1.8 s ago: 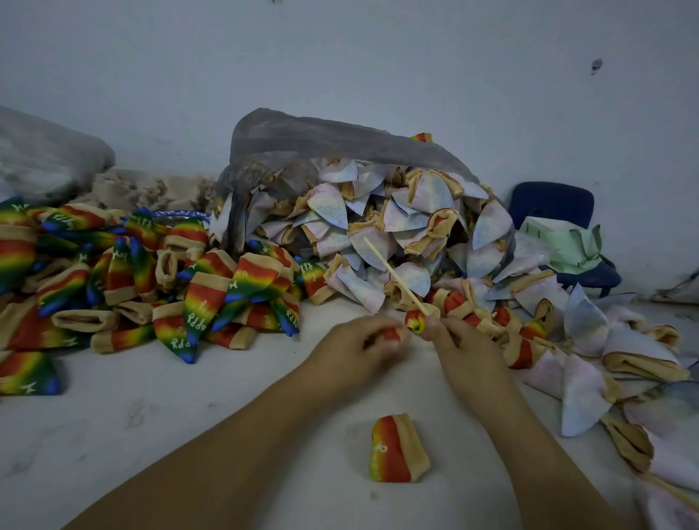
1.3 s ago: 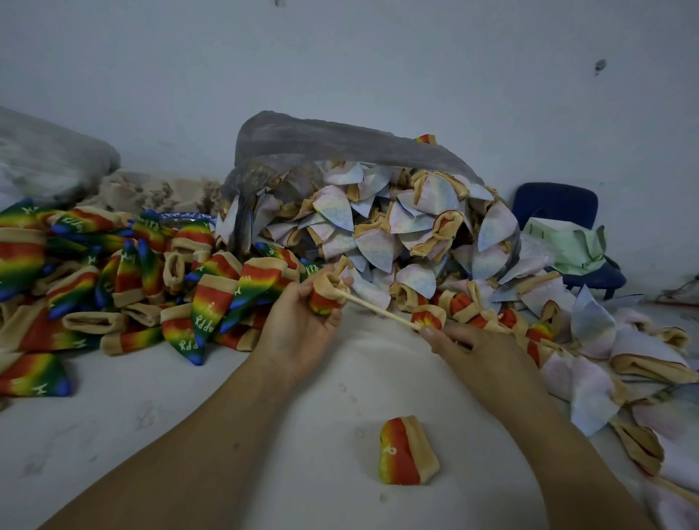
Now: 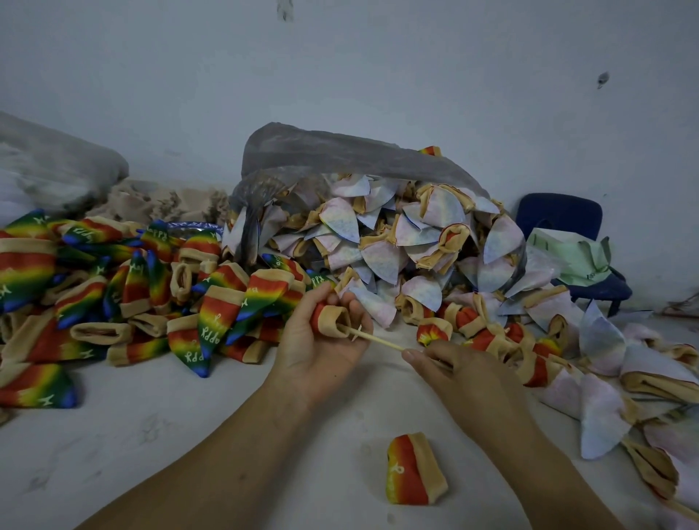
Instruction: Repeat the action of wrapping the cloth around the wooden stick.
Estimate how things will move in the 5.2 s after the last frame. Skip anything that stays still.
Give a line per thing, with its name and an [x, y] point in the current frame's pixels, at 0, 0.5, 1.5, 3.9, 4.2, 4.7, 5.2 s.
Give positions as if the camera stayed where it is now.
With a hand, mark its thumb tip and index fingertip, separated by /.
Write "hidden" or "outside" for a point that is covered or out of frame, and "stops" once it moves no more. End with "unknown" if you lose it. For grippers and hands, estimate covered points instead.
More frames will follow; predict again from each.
rainbow cloth cone with tan cuff: [330, 320] [337, 325] [337, 326] [347, 302] [345, 309] [351, 310] [346, 312]
left hand: [336, 281]/[338, 300] [347, 290]/[359, 296] [335, 291]/[355, 304] [357, 296]/[371, 296] [350, 286]/[364, 341] [356, 290]/[368, 351] [354, 291]/[359, 344]
right hand: [411, 358]/[430, 377] [409, 350]/[432, 374] [402, 348]/[422, 377] [405, 340]/[413, 382] [407, 344]/[419, 385] [408, 343]/[420, 381] [405, 340]/[427, 371]

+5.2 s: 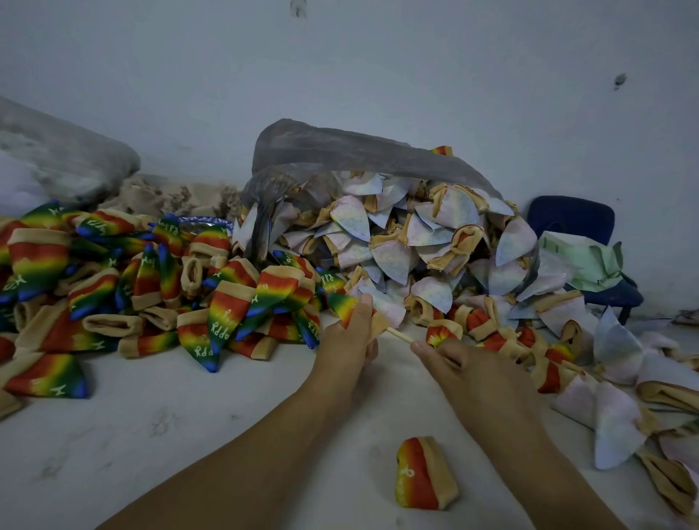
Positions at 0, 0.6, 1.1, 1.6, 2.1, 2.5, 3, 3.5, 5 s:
rainbow cloth cone with tan cuff: [356, 311] [343, 306] [362, 312] [362, 306] [367, 303] [362, 304] [367, 293] [378, 295] [356, 309]
left hand: [365, 291]/[369, 345] [366, 307]/[377, 339] [344, 286]/[381, 313] [355, 292]/[359, 297] [353, 280]/[367, 303] [340, 285]/[355, 292] [364, 288]/[374, 300] [375, 293]/[387, 305] [347, 281]/[358, 295]
right hand: [417, 342]/[438, 374] [404, 344]/[423, 381] [425, 343]/[436, 374] [427, 346]/[429, 380] [425, 340]/[427, 381] [417, 343]/[421, 383] [430, 337]/[436, 375] [415, 337]/[414, 383] [406, 350]/[397, 373]

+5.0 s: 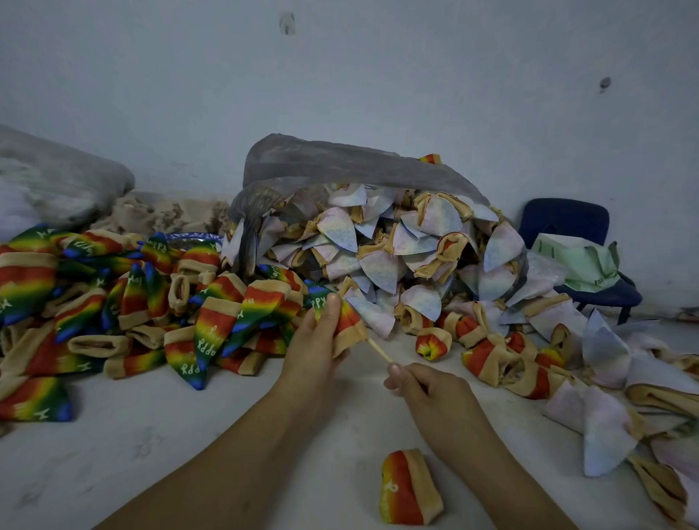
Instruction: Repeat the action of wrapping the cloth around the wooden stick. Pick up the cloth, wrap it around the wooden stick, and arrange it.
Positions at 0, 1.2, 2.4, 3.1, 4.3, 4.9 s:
wooden stick: [380, 351] [398, 336] [435, 300] [457, 297] [419, 297] [417, 291]
rainbow cloth cone with tan cuff: [343, 321] [341, 307] [135, 332] stops
left hand: [331, 293]/[345, 307] [341, 302]/[349, 303] [392, 327]/[393, 308] [422, 329]/[424, 323] [392, 329]/[393, 314] [390, 336]/[406, 333]
right hand: [392, 361]/[383, 384] [414, 352]/[411, 371] [458, 340]/[450, 365] [472, 337]/[457, 362] [413, 344]/[404, 350] [416, 339]/[413, 350]

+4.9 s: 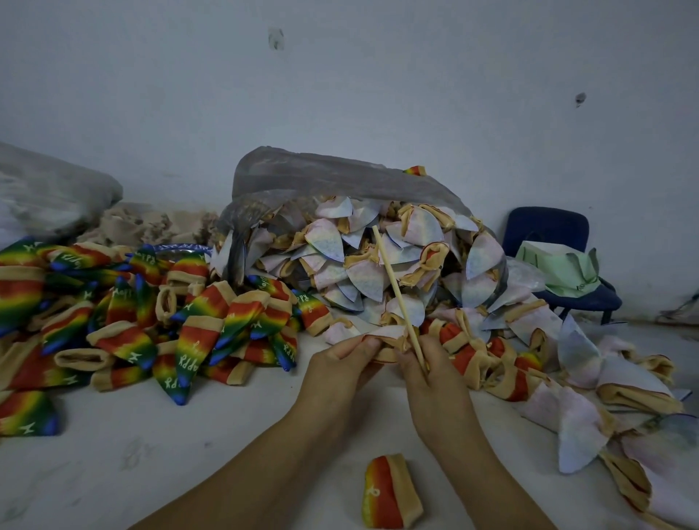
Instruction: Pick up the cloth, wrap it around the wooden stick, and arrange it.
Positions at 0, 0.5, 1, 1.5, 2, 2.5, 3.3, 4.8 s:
wooden stick: [400, 298] [429, 293] [414, 297] [390, 301] [406, 295] [445, 293] [440, 307] [358, 371]
rainbow cloth cone with tan cuff: [388, 342] [394, 349] [401, 358] [386, 360] [391, 364] [393, 358] [383, 344] [314, 348]
left hand: [375, 343]/[390, 340] [382, 331]/[403, 335] [392, 344]/[400, 342] [373, 342]/[384, 341] [372, 341]/[386, 346] [370, 341]/[381, 346] [371, 356]/[386, 357] [310, 309]/[331, 316]
right hand: [399, 345]/[396, 355] [412, 339]/[398, 345] [413, 341]/[405, 358] [397, 346]/[393, 363] [406, 344]/[403, 363] [416, 333]/[409, 362] [408, 344]/[401, 359] [383, 380]/[386, 396]

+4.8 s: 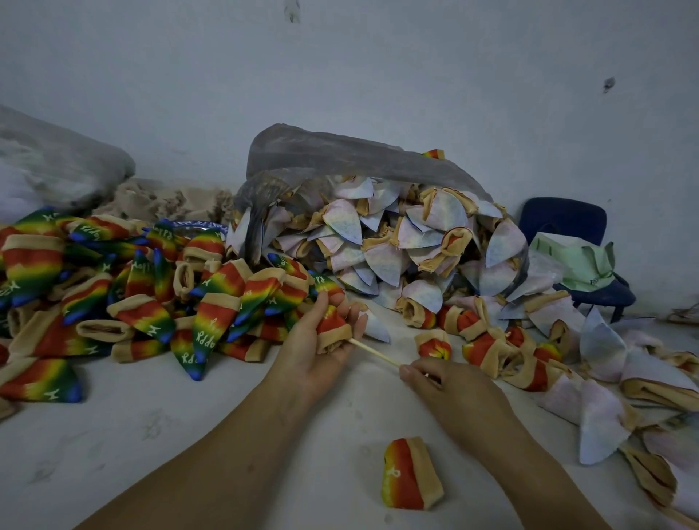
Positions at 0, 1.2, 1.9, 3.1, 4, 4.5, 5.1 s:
wooden stick: [377, 354] [367, 346] [363, 345] [377, 345] stops
rainbow cloth cone with tan cuff: [332, 329] [324, 311] [313, 313] [336, 300] [349, 296] [333, 312] [341, 305]
left hand: [329, 290]/[351, 298] [336, 284]/[336, 318] [334, 295]/[335, 324] [360, 301]/[375, 334] [355, 285]/[390, 338] [359, 290]/[387, 344] [366, 292]/[401, 319]
right hand: [402, 364]/[404, 380] [394, 359]/[394, 385] [388, 355]/[386, 374] [383, 347]/[372, 381] [390, 343]/[380, 388] [397, 358]/[396, 376] [385, 355]/[376, 385]

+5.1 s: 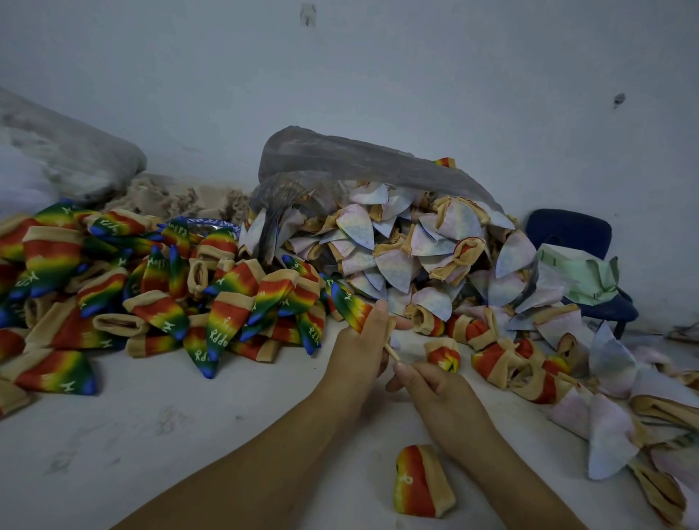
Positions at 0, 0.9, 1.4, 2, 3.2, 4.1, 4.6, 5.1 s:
wooden stick: [392, 353] [393, 354] [403, 345] [405, 333] [401, 356] [415, 346] [406, 320] [455, 297]
rainbow cloth cone with tan cuff: [355, 309] [365, 321] [362, 313] [356, 307] [365, 334] [373, 314] [260, 350] [136, 393]
left hand: [380, 297]/[415, 327] [352, 293]/[367, 298] [340, 290]/[357, 302] [340, 294]/[360, 315] [346, 292]/[358, 316] [388, 315]/[393, 345] [311, 259]/[335, 260] [401, 350]/[396, 339]
right hand: [398, 361]/[388, 391] [400, 359]/[391, 389] [411, 354]/[412, 385] [424, 351]/[424, 381] [416, 366]/[408, 376] [424, 351]/[418, 373] [438, 353]/[431, 376] [474, 340]/[456, 363]

